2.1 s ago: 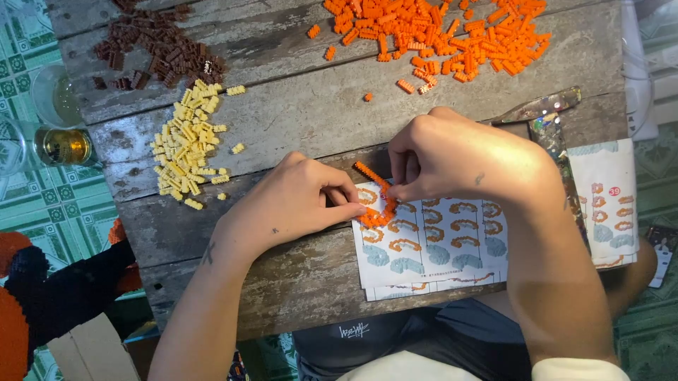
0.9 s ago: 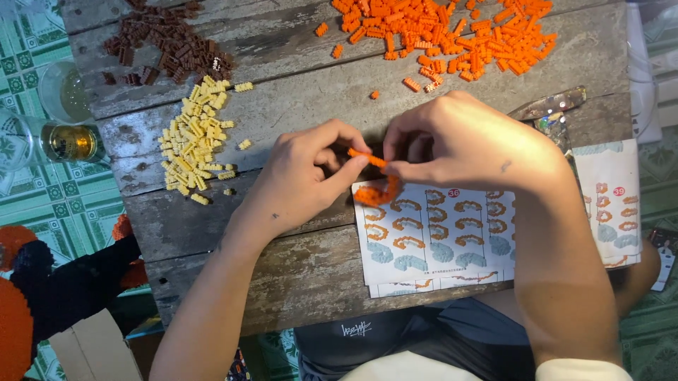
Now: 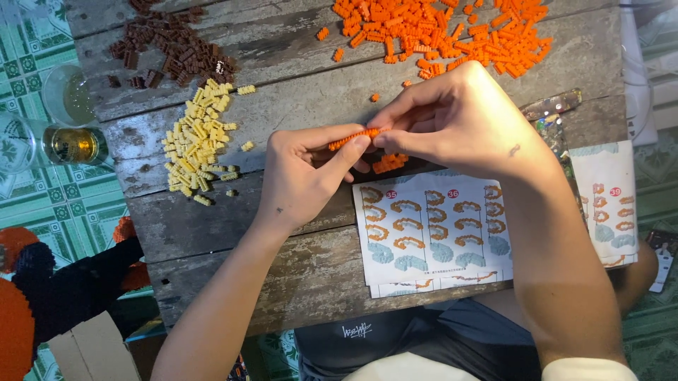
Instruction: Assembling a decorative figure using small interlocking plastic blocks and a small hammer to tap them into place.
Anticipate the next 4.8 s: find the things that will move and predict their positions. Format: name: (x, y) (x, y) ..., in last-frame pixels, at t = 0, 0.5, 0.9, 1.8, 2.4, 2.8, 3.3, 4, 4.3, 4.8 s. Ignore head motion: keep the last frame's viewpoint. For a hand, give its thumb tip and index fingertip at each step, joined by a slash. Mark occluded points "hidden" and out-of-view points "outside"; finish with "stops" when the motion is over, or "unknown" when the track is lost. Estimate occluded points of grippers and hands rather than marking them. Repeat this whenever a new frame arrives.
curved orange block assembly: (389, 157) (403, 125) (404, 114) (391, 120) (378, 121) (374, 117) (376, 125) (423, 96) (442, 157) (443, 229)
straight orange block strip: (354, 139) (350, 130) (353, 126) (342, 114) (347, 115) (349, 110) (350, 121) hidden hidden hidden
left hand: (366, 143)/(369, 130) (364, 136)/(365, 123) (359, 135)/(360, 127) (342, 119)/(354, 107) (345, 120)/(351, 98) (342, 118)/(346, 93) (353, 125)/(359, 104) (369, 105)/(372, 94) (370, 109)/(369, 108) (383, 199)/(377, 189)
right hand: (373, 141)/(372, 132) (383, 117)/(376, 103) (383, 121)/(374, 118) (383, 116)/(378, 103) (371, 114)/(372, 97) (370, 111)/(375, 95) (365, 125)/(368, 98) (426, 84)/(424, 71) (442, 149)/(437, 136) (426, 216)/(430, 207)

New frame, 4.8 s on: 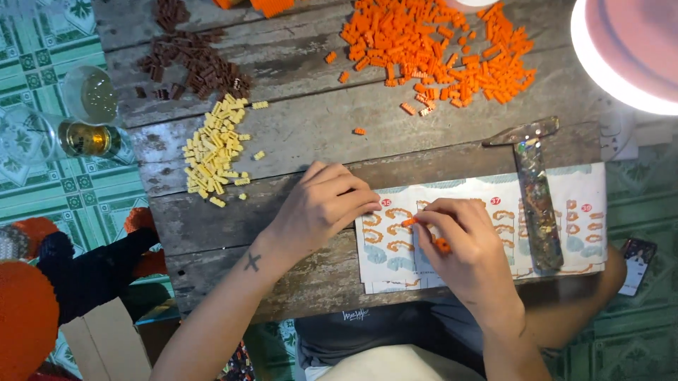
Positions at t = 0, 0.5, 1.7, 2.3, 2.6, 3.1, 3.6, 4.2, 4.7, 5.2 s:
curved orange block assembly: (432, 236) (421, 234) (377, 225) (379, 223) (408, 223) (445, 222) stops
small orange brick: (359, 131) (359, 131) (359, 131) (359, 131) (359, 131) (359, 131) (362, 130) hidden hidden (365, 109)
left hand: (380, 208)/(375, 199) (358, 207)/(356, 197) (364, 210)/(365, 199) (352, 205)/(347, 204) (353, 192)/(350, 195) (353, 142)/(358, 120) (357, 134)/(363, 129) (366, 121)/(372, 112) (344, 107)/(350, 101) (356, 120)/(366, 101)
right hand: (418, 224)/(421, 217) (407, 225)/(407, 215) (378, 212)/(373, 208) (380, 219)/(371, 204) (411, 212)/(406, 208) (419, 128)/(420, 116) (411, 119)/(413, 105) (410, 89)/(407, 80) (388, 80)/(388, 73) (389, 93)/(384, 97)

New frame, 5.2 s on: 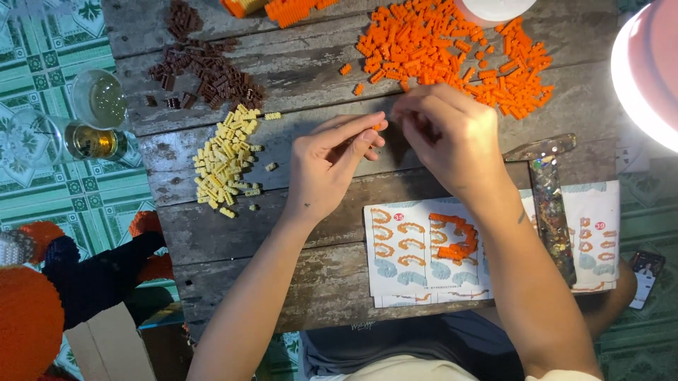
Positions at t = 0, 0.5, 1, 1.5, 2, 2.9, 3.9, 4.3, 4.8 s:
right hand: (405, 109)/(400, 113) (394, 128)/(395, 114) (390, 132)/(393, 117) (390, 131)/(393, 117) (390, 132)/(394, 124) (415, 123)/(416, 121) (431, 122)/(411, 121) (408, 130)/(402, 113) (398, 142)/(399, 126)

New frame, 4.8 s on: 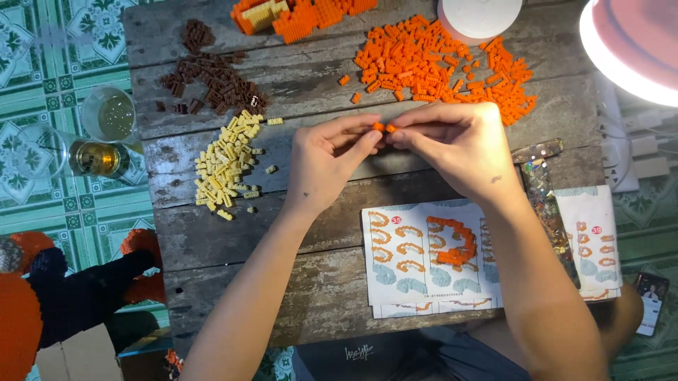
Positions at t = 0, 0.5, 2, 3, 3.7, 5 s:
curved orange block assembly: (456, 241) (456, 241) (456, 241) (443, 248) (439, 246) (434, 241)
small orange brick: (378, 127) (380, 129) (386, 138) (420, 225) (418, 225) hidden
left hand: (378, 138)/(381, 119) (381, 138)/(380, 120) (384, 146)/(388, 137) (417, 226)/(408, 224) (414, 224)/(405, 226) (259, 168)/(262, 162)
right hand: (393, 139)/(394, 125) (394, 136)/(391, 124) (434, 171)/(423, 164) (430, 228)/(428, 223) (446, 236)/(425, 220) (419, 255)/(418, 225)

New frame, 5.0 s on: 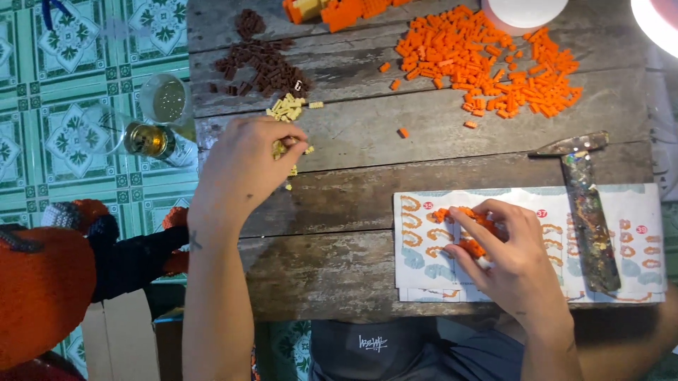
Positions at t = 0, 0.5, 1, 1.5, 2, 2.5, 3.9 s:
pale yellow brick: (308, 149) (314, 151) (345, 155) (369, 156) stops
pale yellow brick: hidden hidden hidden hidden (299, 168) (380, 126) (380, 126)
pale yellow brick: hidden hidden hidden hidden hidden (282, 167) (364, 155)
left hand: (302, 147)/(304, 142) (308, 153)/(310, 153) (338, 163)/(341, 157) (280, 153)/(280, 149) (292, 172)/(292, 176) (276, 168)/(281, 166) (358, 151)/(357, 146)

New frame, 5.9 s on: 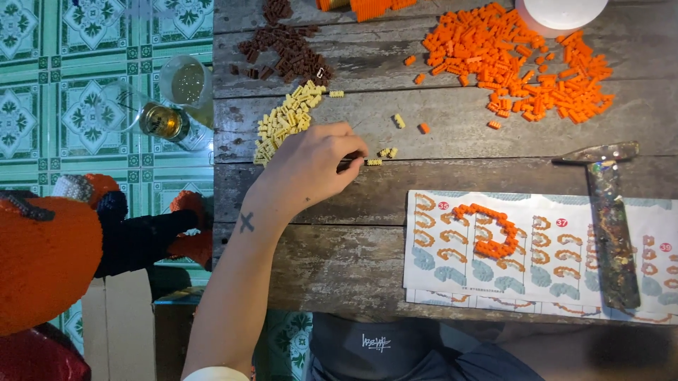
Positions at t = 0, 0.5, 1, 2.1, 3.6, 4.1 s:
pale yellow brick: (373, 162) (379, 167) (382, 174) hidden (421, 147) (422, 147)
left hand: (356, 160)/(362, 157) (371, 167)/(375, 162) (379, 177)/(374, 173) (431, 143)/(430, 140) (415, 145)/(410, 148) (416, 146)/(410, 148)

